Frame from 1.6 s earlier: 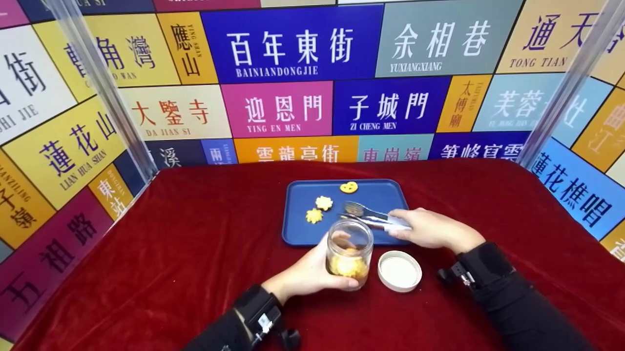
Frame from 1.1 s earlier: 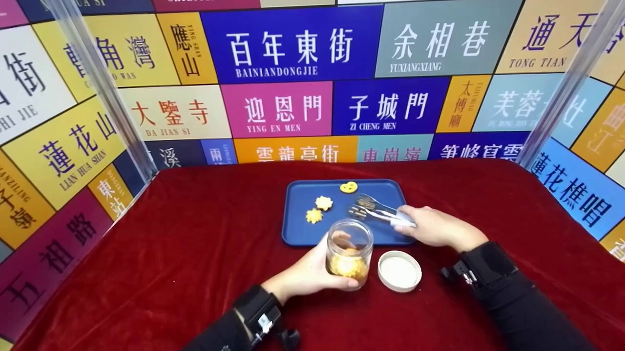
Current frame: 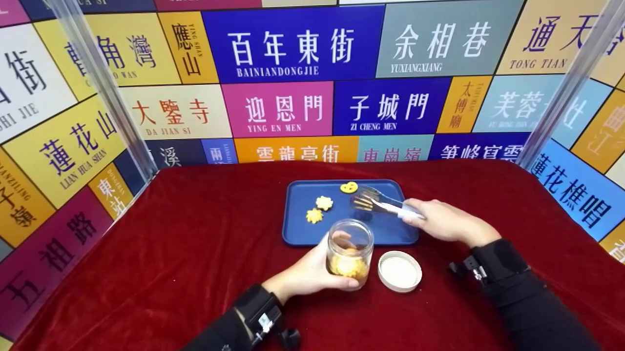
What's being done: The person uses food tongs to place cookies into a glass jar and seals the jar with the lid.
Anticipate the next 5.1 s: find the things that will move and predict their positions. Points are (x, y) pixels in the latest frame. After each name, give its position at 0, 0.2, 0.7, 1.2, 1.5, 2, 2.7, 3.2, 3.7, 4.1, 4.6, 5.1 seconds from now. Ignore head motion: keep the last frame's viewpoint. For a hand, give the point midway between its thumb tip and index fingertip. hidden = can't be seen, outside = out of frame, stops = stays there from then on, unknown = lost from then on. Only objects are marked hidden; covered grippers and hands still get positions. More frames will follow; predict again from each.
metal food tongs with pale handle: (389, 206) (393, 200) (396, 190) (394, 193) (393, 204) (392, 224) (391, 223) (391, 220) (391, 210) (392, 195) (364, 213) (350, 214)
brown pretzel-shaped cookie: (365, 201) (366, 195) (364, 183) (359, 188) (356, 204) (351, 229) (351, 229) (347, 242) stops
right hand: (407, 209) (410, 203) (415, 196) (414, 199) (418, 212) (415, 227) (414, 226) (415, 225) (415, 217) (409, 202) (382, 218) (373, 218)

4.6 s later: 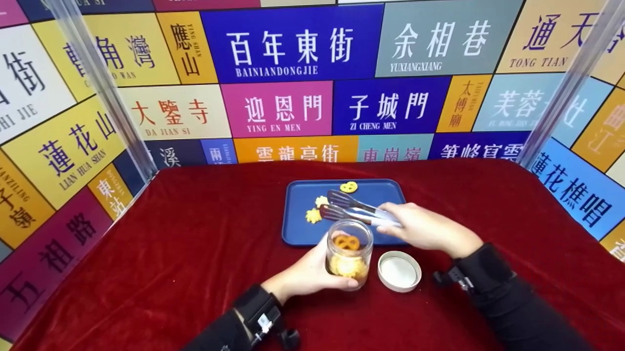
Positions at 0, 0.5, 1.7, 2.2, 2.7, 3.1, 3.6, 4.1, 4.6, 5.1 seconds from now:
metal food tongs with pale handle: (363, 213) (350, 214) (350, 220) (380, 215) (385, 213) (382, 214) (385, 212) (390, 205) (399, 191) (403, 187)
yellow flower-shaped cookie: (313, 215) (313, 215) (326, 220) (357, 211) (363, 209) (361, 210) (362, 208) (365, 201) (369, 187) (367, 182)
right hand: (382, 218) (372, 218) (376, 225) (402, 222) (405, 218) (402, 219) (403, 214) (409, 209) (417, 196) (422, 190)

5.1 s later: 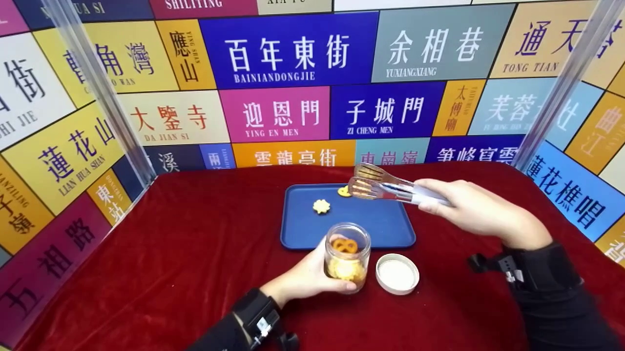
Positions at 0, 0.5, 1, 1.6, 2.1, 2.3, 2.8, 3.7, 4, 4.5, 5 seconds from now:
metal food tongs with pale handle: (399, 190) (397, 198) (391, 226) (390, 225) (391, 224) (391, 223) (391, 215) (380, 215) (373, 218) (356, 210) (344, 208)
yellow flower-shaped cookie: (364, 185) (355, 198) (348, 235) (348, 234) (348, 235) (341, 246) stops
right hand: (418, 193) (418, 204) (414, 230) (414, 230) (414, 229) (414, 228) (413, 220) (400, 219) (392, 222) (378, 216) (366, 214)

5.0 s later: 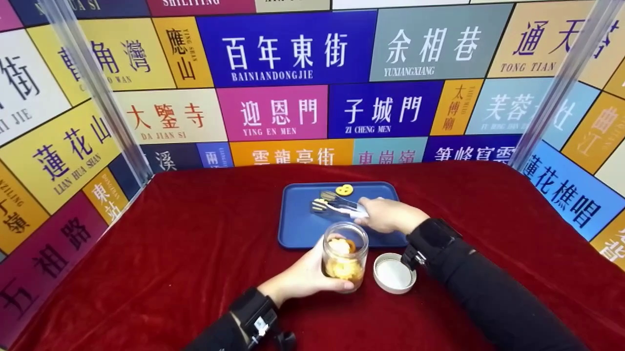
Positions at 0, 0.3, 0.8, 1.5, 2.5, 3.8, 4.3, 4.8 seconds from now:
metal food tongs with pale handle: (342, 207) (337, 206) (346, 209) (367, 216) (399, 191) (390, 219) (393, 224) (392, 224)
yellow flower-shaped cookie: (319, 205) (319, 204) (327, 206) (344, 213) (365, 187) (344, 221) (345, 226) (345, 228)
right hand: (364, 214) (360, 211) (367, 213) (387, 218) (419, 198) (412, 224) (415, 227) (414, 229)

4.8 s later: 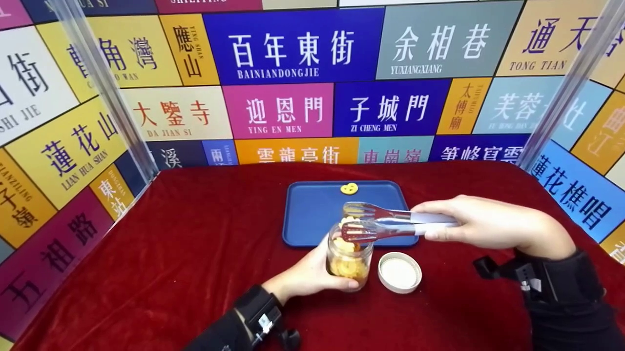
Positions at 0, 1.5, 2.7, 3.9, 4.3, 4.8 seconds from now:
metal food tongs with pale handle: (398, 223) (409, 196) (372, 194) (382, 207) stops
yellow flower-shaped cookie: (351, 226) (347, 265) stops
yellow pretzel-shaped cookie: (350, 188) (350, 188) (350, 188) (363, 201) (359, 198) (360, 197)
right hand: (421, 228) (429, 202) (391, 202) (401, 215) (399, 213) (398, 210)

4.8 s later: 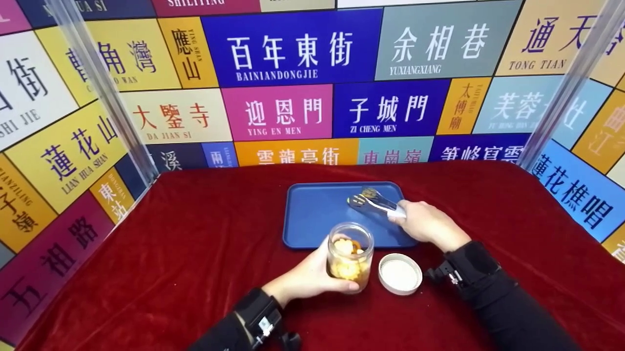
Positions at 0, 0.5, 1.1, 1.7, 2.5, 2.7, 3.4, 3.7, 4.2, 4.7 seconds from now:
metal food tongs with pale handle: (381, 204) (391, 195) (406, 185) (410, 182) (408, 203) (408, 212) (405, 225) (405, 225) (405, 228) (404, 222)
yellow pretzel-shaped cookie: (359, 199) (364, 189) (371, 179) (365, 177) (352, 203) (351, 214) (350, 232) (350, 233) (352, 236) (353, 265)
right hand: (399, 212) (410, 204) (425, 193) (430, 189) (431, 210) (432, 217) (425, 227) (426, 226) (428, 230) (428, 225)

